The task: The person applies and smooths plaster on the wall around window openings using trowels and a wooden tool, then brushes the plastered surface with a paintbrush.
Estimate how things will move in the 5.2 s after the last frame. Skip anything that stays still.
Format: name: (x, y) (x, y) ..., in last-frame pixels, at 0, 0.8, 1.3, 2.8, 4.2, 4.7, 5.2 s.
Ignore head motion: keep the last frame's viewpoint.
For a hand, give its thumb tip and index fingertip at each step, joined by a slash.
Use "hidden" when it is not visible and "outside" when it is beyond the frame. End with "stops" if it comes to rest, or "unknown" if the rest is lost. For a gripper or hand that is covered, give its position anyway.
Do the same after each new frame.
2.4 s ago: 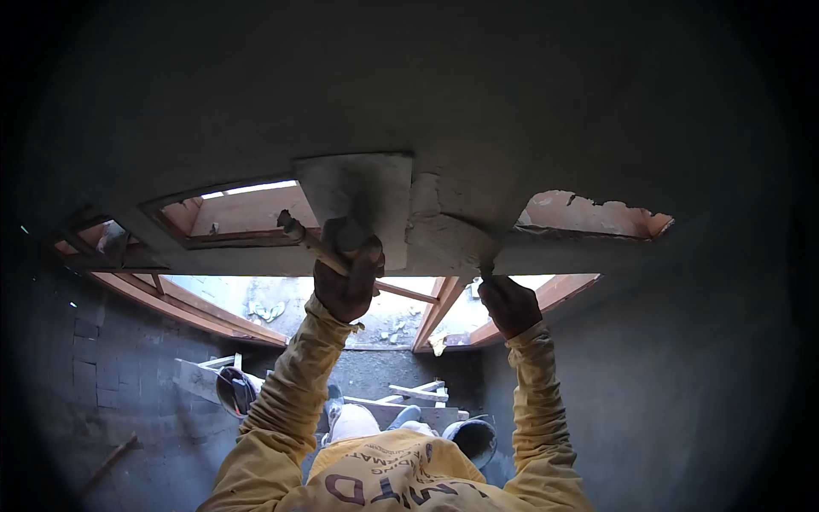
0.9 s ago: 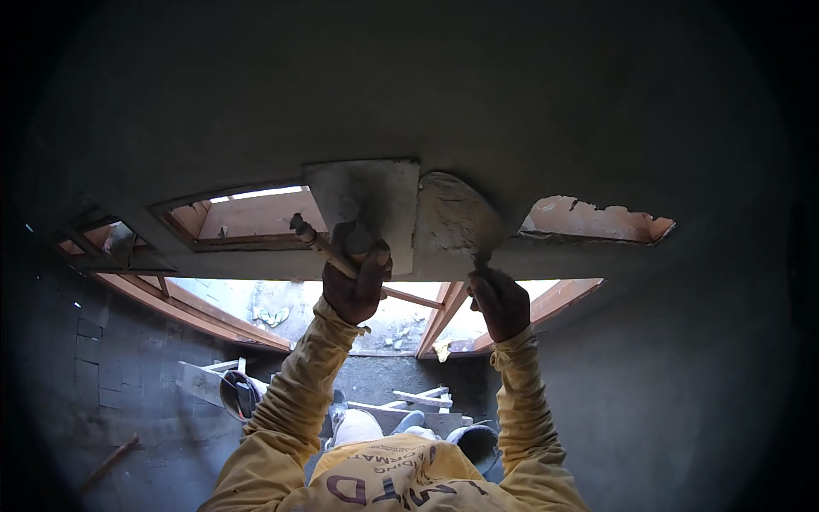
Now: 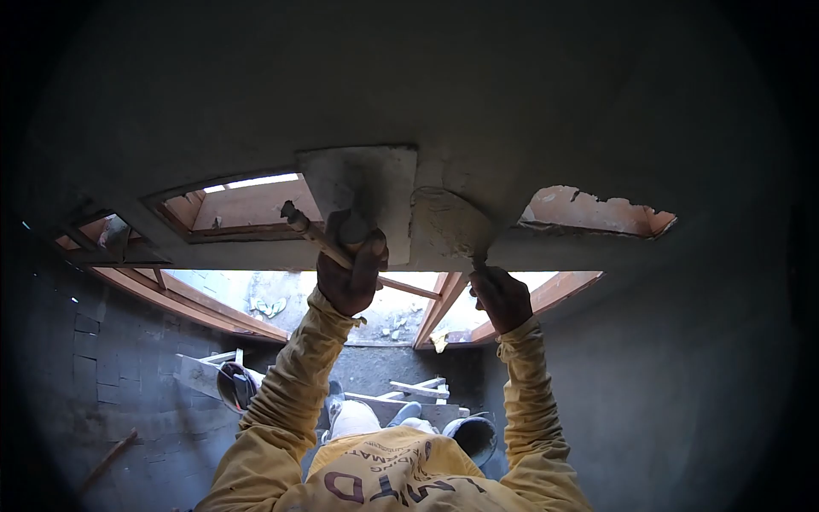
rectangular steel finishing trowel: (362, 205) (359, 217) (321, 353) (418, 368) (460, 206) stops
rounded pointed mason's trowel: (456, 227) (484, 337) (487, 401) (457, 446) stops
thin wooden-handled brush: (316, 234) (321, 242) (302, 382) (410, 385) (491, 433) stops
left hand: (374, 242)/(369, 226) (372, 248)/(358, 228) (339, 385)/(332, 373) (421, 398)/(418, 376) (503, 255)/(472, 215) (501, 249)/(475, 205) (497, 248)/(498, 224)
right hand: (477, 279)/(475, 280) (495, 371)/(497, 373) (482, 428)/(482, 434) (414, 411)/(383, 410) (529, 409)/(517, 410) stops

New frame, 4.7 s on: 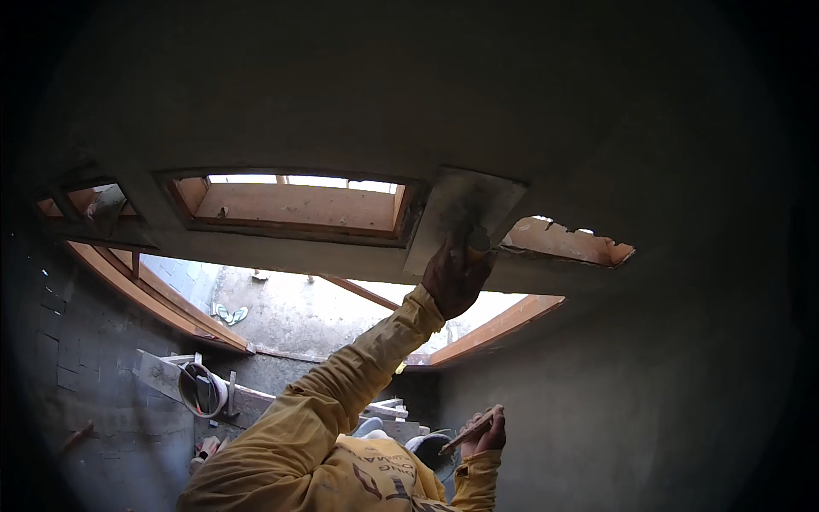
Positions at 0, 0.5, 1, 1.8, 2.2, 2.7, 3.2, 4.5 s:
rectangular steel finishing trowel: (462, 220) (463, 222) (465, 222) (473, 223) (477, 227) (455, 248) (448, 242) (448, 243)
thin wooden-handled brush: (467, 431) (468, 433) (469, 433) (442, 385) (425, 367) (404, 283) (414, 296) (406, 249)
left hand: (491, 261)/(476, 223) (487, 260)/(491, 240) (489, 258)/(472, 224) (489, 267)/(470, 218) (490, 272)/(514, 228) (472, 278)/(472, 240) (463, 274)/(473, 250) (483, 250)/(483, 274)
right hand: (501, 408)/(491, 410) (504, 410)/(493, 411) (505, 409)/(494, 412) (475, 404)/(470, 399) (435, 405)/(426, 392) (393, 338)/(407, 321) (390, 335)/(398, 326) (392, 288)/(409, 278)

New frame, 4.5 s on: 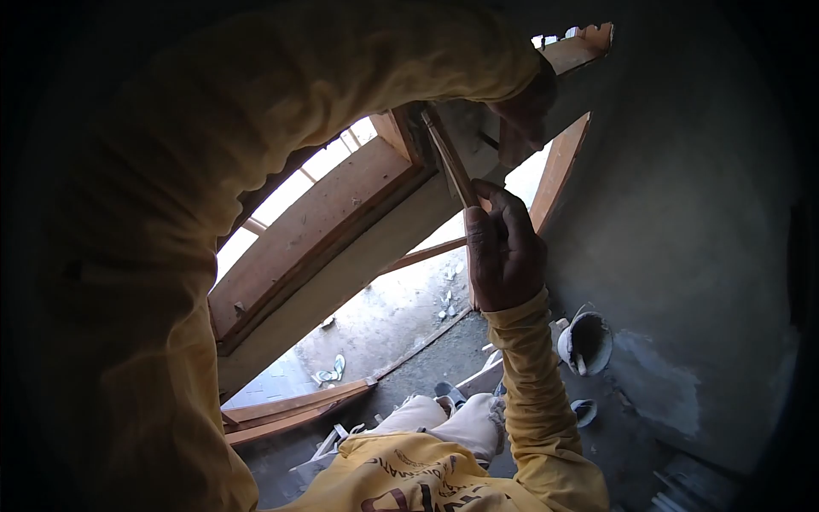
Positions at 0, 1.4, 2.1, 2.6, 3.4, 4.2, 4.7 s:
rectangular steel finishing trowel: (471, 131) (468, 129) (468, 130) (467, 129) (474, 130) (499, 142) (485, 140)
thin wooden-handled brush: (450, 159) (459, 190) (460, 195) (462, 202) (468, 317) (447, 224) (442, 210)
left hand: (510, 108)/(530, 131) (510, 109)/(525, 112) (513, 113)/(529, 105) (502, 123)/(515, 106) (528, 142)/(513, 111) (540, 145)/(515, 111) (517, 137)/(506, 110)
right hand: (475, 212)/(481, 187) (483, 230)/(486, 215) (484, 237)/(486, 223) (486, 242)/(486, 230) (473, 326)/(472, 328) (453, 255)/(432, 255) (437, 251)/(416, 249)

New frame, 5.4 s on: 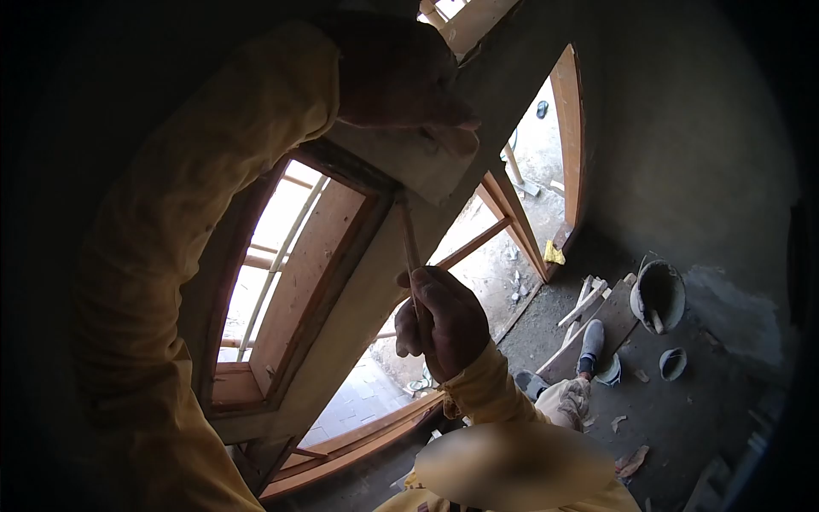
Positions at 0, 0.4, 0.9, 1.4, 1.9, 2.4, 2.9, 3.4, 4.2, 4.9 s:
rectangular steel finishing trowel: (409, 143) (410, 143) (406, 140) (409, 138) (540, 83) (551, 350) (544, 366) (576, 325) (535, 257) (480, 224)
thin wooden-handled brush: (409, 243) (417, 298) (493, 313) (526, 303) (553, 313) (624, 329) (534, 338) (488, 383) (464, 378) (476, 370)
left hand: (444, 117)/(428, 95) (443, 121)/(428, 103) (455, 117)/(429, 115) (466, 113)/(411, 100) (598, 152)/(557, 126) (568, 348)/(567, 327) (546, 371)/(561, 341) (510, 402)/(529, 380) (486, 386)/(489, 379) (495, 371)/(502, 366)
right hand: (425, 272)/(400, 283) (457, 346)/(432, 359) (498, 338)/(499, 340) (530, 326)/(529, 330) (556, 332)/(553, 337) (622, 356)/(607, 364) (577, 353)/(570, 359) (552, 363)/(551, 357) (525, 309)/(537, 318) (513, 289)/(503, 272)

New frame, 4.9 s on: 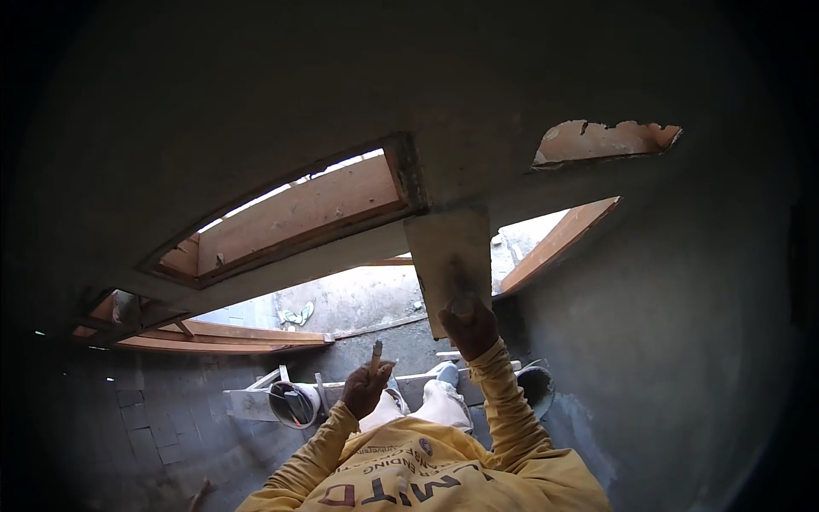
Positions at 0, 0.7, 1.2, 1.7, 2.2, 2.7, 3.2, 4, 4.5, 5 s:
rectangular steel finishing trowel: (452, 269) (457, 283) (514, 338) (492, 210) (483, 186) (487, 180) (530, 181) (560, 166) (481, 145) (516, 98)
thin wooden-handled brush: (375, 358) (381, 356) (394, 356) (395, 366) (370, 365) (371, 362) (378, 366) (376, 364) (387, 363) (387, 366)
left hand: (388, 368)/(394, 367) (393, 366)/(397, 367) (401, 365)/(399, 365) (403, 377)/(400, 381) (376, 376)/(379, 380) (380, 371)/(381, 377) (386, 378)/(388, 381) (386, 375)/(387, 382) (395, 376)/(393, 377) (395, 377)/(392, 386)
right hand: (440, 325)/(442, 311) (447, 327)/(457, 314) (497, 357)/(506, 357) (447, 261)/(466, 257) (439, 245)/(460, 239) (449, 233)/(467, 226) (486, 232)/(501, 229) (511, 209)/(531, 206) (464, 214)/(480, 200) (536, 193)/(556, 151)

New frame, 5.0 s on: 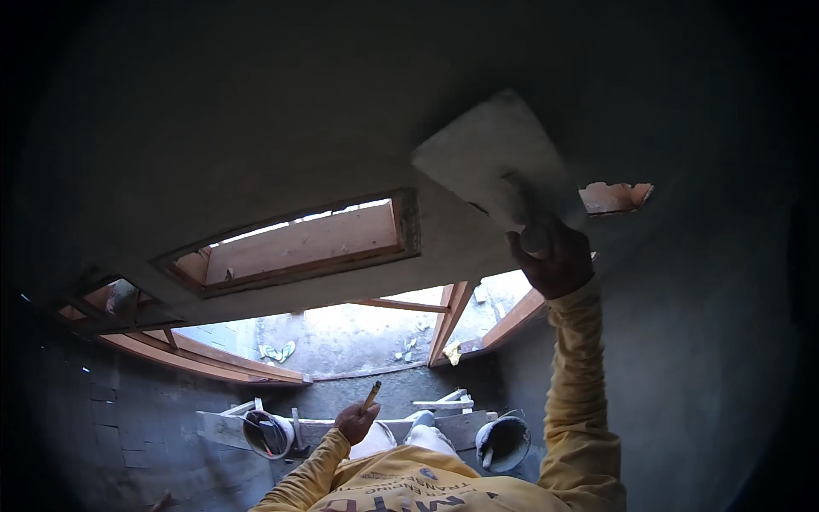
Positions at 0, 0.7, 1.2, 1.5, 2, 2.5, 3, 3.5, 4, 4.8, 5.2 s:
rectangular steel finishing trowel: (499, 166) (463, 126) (464, 108) (586, 153) (532, 348) (540, 371) (486, 367) (389, 389) (412, 394) (320, 287) (320, 268)
thin wooden-handled brush: (370, 397) (365, 394) (365, 392) (361, 385) (441, 355) (474, 378) (406, 377) (351, 413) (305, 373) hidden hidden
left hand: (377, 407)/(373, 416) (373, 405)/(371, 408) (373, 404)/(373, 406) (371, 396)/(371, 393) (426, 384)/(436, 370) (458, 398)/(460, 388) (392, 397)/(390, 388) (349, 412)/(362, 417) (298, 399)/(309, 396) unknown
right hand: (510, 242)/(527, 208) (507, 190)/(506, 154) (506, 182)/(508, 157) (556, 239)/(573, 222) (553, 363)/(545, 351) (560, 382)/(550, 372) (484, 387)/(486, 389) (367, 409)/(366, 408) (389, 425)/(400, 422) (331, 298)/(321, 305) (328, 278)/(319, 285)

